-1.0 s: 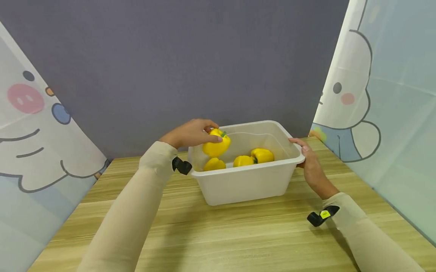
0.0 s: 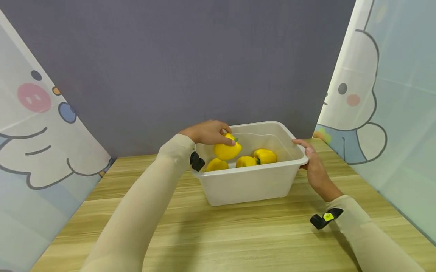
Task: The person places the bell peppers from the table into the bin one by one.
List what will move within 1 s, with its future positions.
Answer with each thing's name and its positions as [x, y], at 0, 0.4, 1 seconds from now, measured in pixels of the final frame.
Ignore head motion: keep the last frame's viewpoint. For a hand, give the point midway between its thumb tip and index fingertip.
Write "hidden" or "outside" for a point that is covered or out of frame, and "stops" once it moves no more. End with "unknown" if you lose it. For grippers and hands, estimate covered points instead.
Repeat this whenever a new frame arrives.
yellow bell pepper: [228, 148] [230, 149] [233, 161]

